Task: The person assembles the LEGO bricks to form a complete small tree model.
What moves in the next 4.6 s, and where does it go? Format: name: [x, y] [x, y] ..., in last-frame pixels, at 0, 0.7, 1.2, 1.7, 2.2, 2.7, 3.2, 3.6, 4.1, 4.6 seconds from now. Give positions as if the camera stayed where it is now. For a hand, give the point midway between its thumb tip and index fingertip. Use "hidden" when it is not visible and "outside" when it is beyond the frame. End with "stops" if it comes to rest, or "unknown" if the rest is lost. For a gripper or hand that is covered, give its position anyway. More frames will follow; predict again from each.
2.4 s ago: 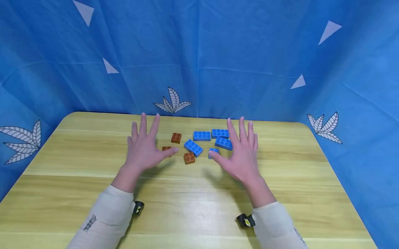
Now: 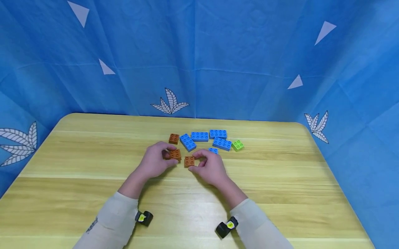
brown 2x2 brick: [175, 155] [186, 158] [190, 158] stops
left hand: [179, 154] [189, 158] [193, 158] [195, 157] [196, 158] [196, 158] [176, 139] [175, 136] [177, 138] [177, 141]

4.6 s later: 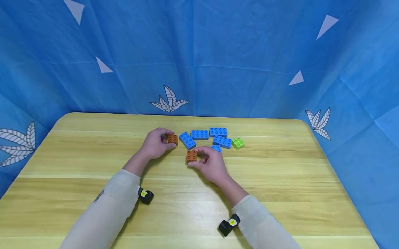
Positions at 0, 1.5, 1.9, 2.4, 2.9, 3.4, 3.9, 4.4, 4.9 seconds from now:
brown 2x2 brick: [172, 140] [192, 153] [192, 154] [193, 153] [197, 153] stops
left hand: [176, 139] [196, 153] [196, 153] [196, 154] [187, 141] [189, 139] [185, 140] [183, 142] [185, 144]

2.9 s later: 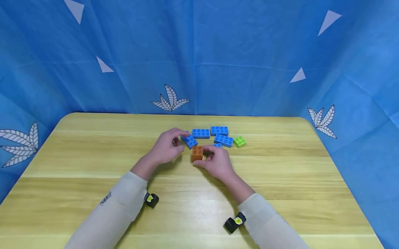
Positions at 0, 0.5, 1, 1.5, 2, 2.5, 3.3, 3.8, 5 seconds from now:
blue 2x4 brick: [190, 140] [189, 140] [182, 139] [182, 141] [183, 142] [185, 147] stops
left hand: [188, 140] [190, 138] [186, 139] [184, 141] [186, 143] [188, 146] [190, 149] [191, 149] [197, 149]
right hand: [198, 156] [198, 151] [199, 152] [198, 152] [198, 152] [198, 152] [198, 153] [199, 153] [224, 154]

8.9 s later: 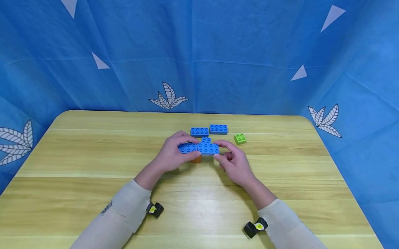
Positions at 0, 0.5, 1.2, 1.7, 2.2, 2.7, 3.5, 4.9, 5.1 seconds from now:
blue 2x4 brick: [199, 132] [199, 132] [199, 132] [199, 132] [199, 132] [199, 132] [200, 131] [186, 129] [188, 130]
blue 2x2 brick: [206, 140] [206, 140] [204, 139] [217, 137] stops
left hand: [202, 147] [202, 148] [201, 148] [201, 145] [195, 137] [187, 125] [198, 131] [184, 131] [186, 131]
right hand: [216, 148] [215, 148] [204, 149] [207, 148] [212, 146] [214, 145] stops

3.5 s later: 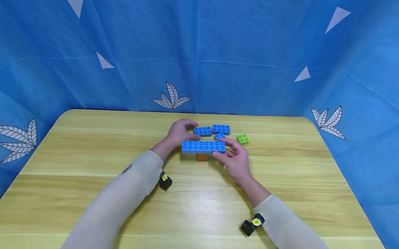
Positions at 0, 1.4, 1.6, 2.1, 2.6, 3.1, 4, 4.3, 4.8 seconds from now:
blue 2x4 brick: [203, 131] [189, 129] [191, 130] [198, 139] [199, 143] stops
left hand: [200, 131] [187, 131] [188, 131] [196, 139] [197, 141] [200, 143] [200, 144] [200, 146] [198, 147]
right hand: [219, 145] [218, 145] [218, 145] [218, 146] [218, 146] [218, 146] [217, 147] [220, 147] [228, 142]

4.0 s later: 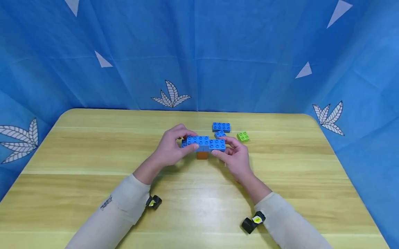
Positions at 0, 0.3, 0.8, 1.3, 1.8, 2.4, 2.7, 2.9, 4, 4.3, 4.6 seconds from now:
blue 2x2 brick: [220, 135] [220, 135] [220, 135] [219, 134] [222, 134] [225, 135] [219, 140] [218, 142] stops
right hand: [217, 144] [221, 145] [228, 139] [222, 135] [225, 135] [229, 136] [224, 140] [222, 143] [216, 144] [218, 145] [224, 147]

